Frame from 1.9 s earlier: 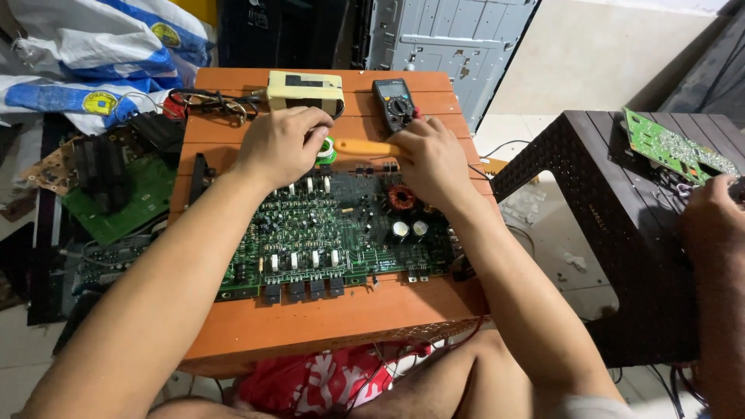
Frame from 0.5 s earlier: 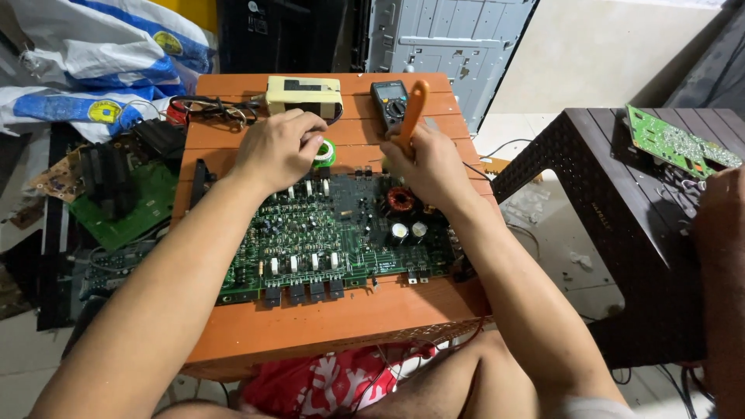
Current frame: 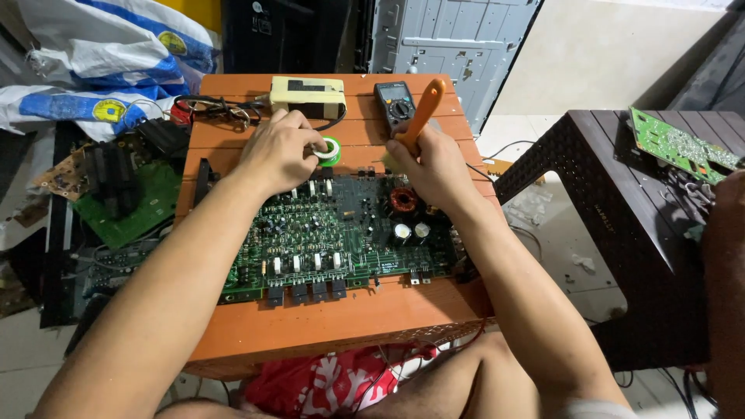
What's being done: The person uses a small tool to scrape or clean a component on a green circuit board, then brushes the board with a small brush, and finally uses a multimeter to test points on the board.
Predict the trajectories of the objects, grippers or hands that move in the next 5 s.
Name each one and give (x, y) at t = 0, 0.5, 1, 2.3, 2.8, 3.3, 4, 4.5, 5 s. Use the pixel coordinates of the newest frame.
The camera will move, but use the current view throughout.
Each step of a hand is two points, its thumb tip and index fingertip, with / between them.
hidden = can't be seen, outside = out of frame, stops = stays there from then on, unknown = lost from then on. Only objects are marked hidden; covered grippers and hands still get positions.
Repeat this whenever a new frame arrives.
left hand: (311, 160)/(318, 153) (322, 159)/(329, 142) (330, 164)/(335, 160) (314, 156)/(331, 141) (317, 162)/(330, 149) stops
right hand: (394, 143)/(397, 135) (391, 145)/(396, 144) (391, 148)/(395, 146) (395, 149)/(395, 139) (389, 156)/(399, 152) (394, 144)/(396, 139) (389, 147)/(397, 144) (389, 150)/(404, 147) (394, 150)/(399, 136)

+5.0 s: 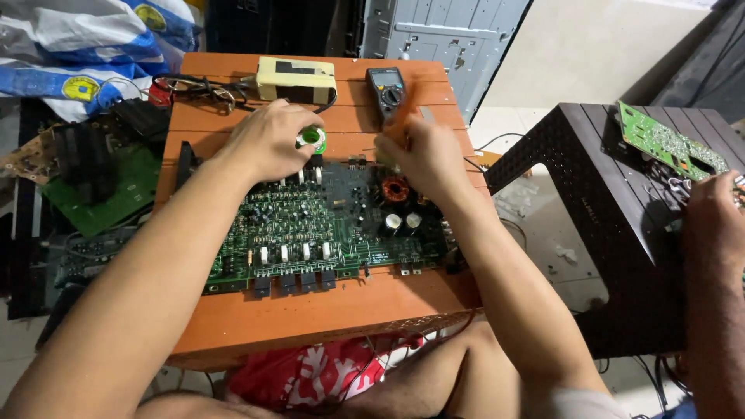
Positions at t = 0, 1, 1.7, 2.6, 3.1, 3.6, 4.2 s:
orange-handled brush: (400, 119) (401, 118) (378, 129) (426, 100) (422, 118) (480, 86) (448, 136)
left hand: (309, 150)/(318, 134) (311, 148)/(321, 129) (308, 146)/(320, 129) (308, 151)/(318, 132) (307, 148)/(317, 130) (308, 147)/(318, 124) (281, 63)/(278, 28)
right hand: (386, 139)/(392, 126) (382, 141)/(384, 125) (365, 164)/(362, 128) (401, 117)/(410, 113) (418, 126)/(424, 139) (470, 111)/(475, 102) (468, 190)/(465, 178)

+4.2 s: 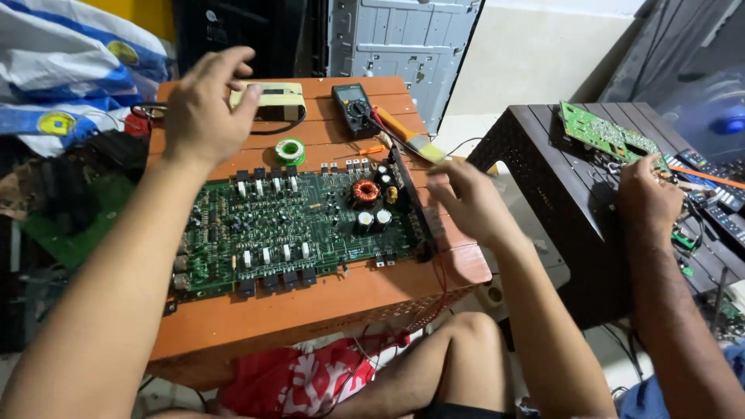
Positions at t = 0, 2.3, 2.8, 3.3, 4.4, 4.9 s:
red multimeter probe: hidden (367, 416) outside outside outside (324, 412)
black multimeter probe: hidden hidden hidden (566, 251) (465, 394) hidden
left hand: (255, 85)/(250, 55) (377, 415)/outside unknown
right hand: (432, 185)/(429, 175) (526, 215)/(513, 243) (455, 236)/(451, 231) (558, 245)/(548, 252) (461, 391)/(461, 397) (502, 377)/(497, 397)

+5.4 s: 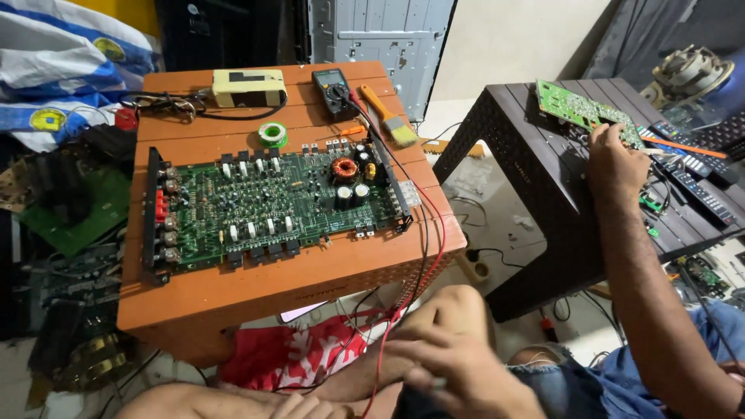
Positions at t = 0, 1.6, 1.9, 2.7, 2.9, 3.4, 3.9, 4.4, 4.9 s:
red multimeter probe: hidden (274, 268) (310, 235) (267, 163) (273, 168) stops
black multimeter probe: hidden hidden (336, 211) (358, 153) (355, 161) stops
left hand: (370, 337)/(364, 350) (264, 282)/(270, 265) (299, 245)/(299, 233) (274, 167)/(276, 159) (274, 170)/(277, 165) (274, 173)/(276, 169) stops
right hand: (622, 148)/(606, 125) (523, 125)/(485, 127) (328, 236)/(320, 226) (332, 156)/(325, 153) (331, 166)/(323, 164) stops

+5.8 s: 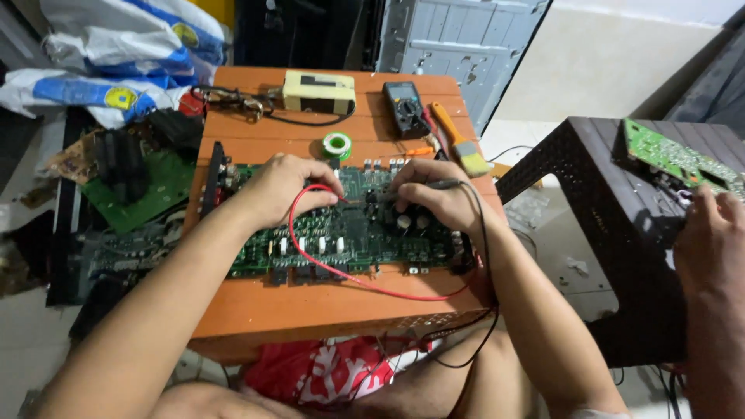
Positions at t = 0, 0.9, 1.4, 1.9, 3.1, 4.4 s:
black multimeter probe: (427, 186) (422, 187) (419, 180) (421, 167) (401, 170) (418, 175)
right hand: (398, 190)/(391, 191) (395, 190)/(387, 189) (391, 189)/(386, 187) (391, 170)/(387, 163) (381, 179)/(372, 168) (389, 181)/(384, 183)

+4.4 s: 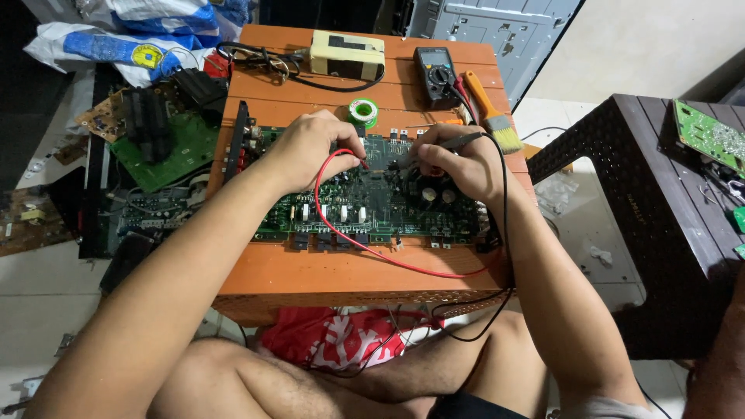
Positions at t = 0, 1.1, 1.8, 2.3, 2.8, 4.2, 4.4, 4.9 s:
red multimeter probe: (356, 157) (357, 158) (356, 158) (357, 159) (357, 158) (376, 79) (405, 93) (414, 85)
black multimeter probe: (448, 145) (447, 146) (448, 144) (449, 145) (449, 146) (463, 45) stops
black digital multimeter: (438, 76) (438, 76) (438, 76) (438, 76) (438, 76) (428, 45) (428, 51) (426, 53)
left hand: (355, 162)/(358, 157) (356, 165)/(358, 160) (356, 165)/(358, 160) (355, 166)/(358, 159) (356, 165)/(358, 159) (387, 82)/(391, 78) (408, 88)/(401, 56) (404, 72)/(416, 57)
right hand: (417, 150)/(411, 153) (417, 150)/(410, 153) (419, 149)/(411, 151) (417, 150)/(409, 151) (418, 149)/(410, 151) (451, 58)/(448, 45) stops

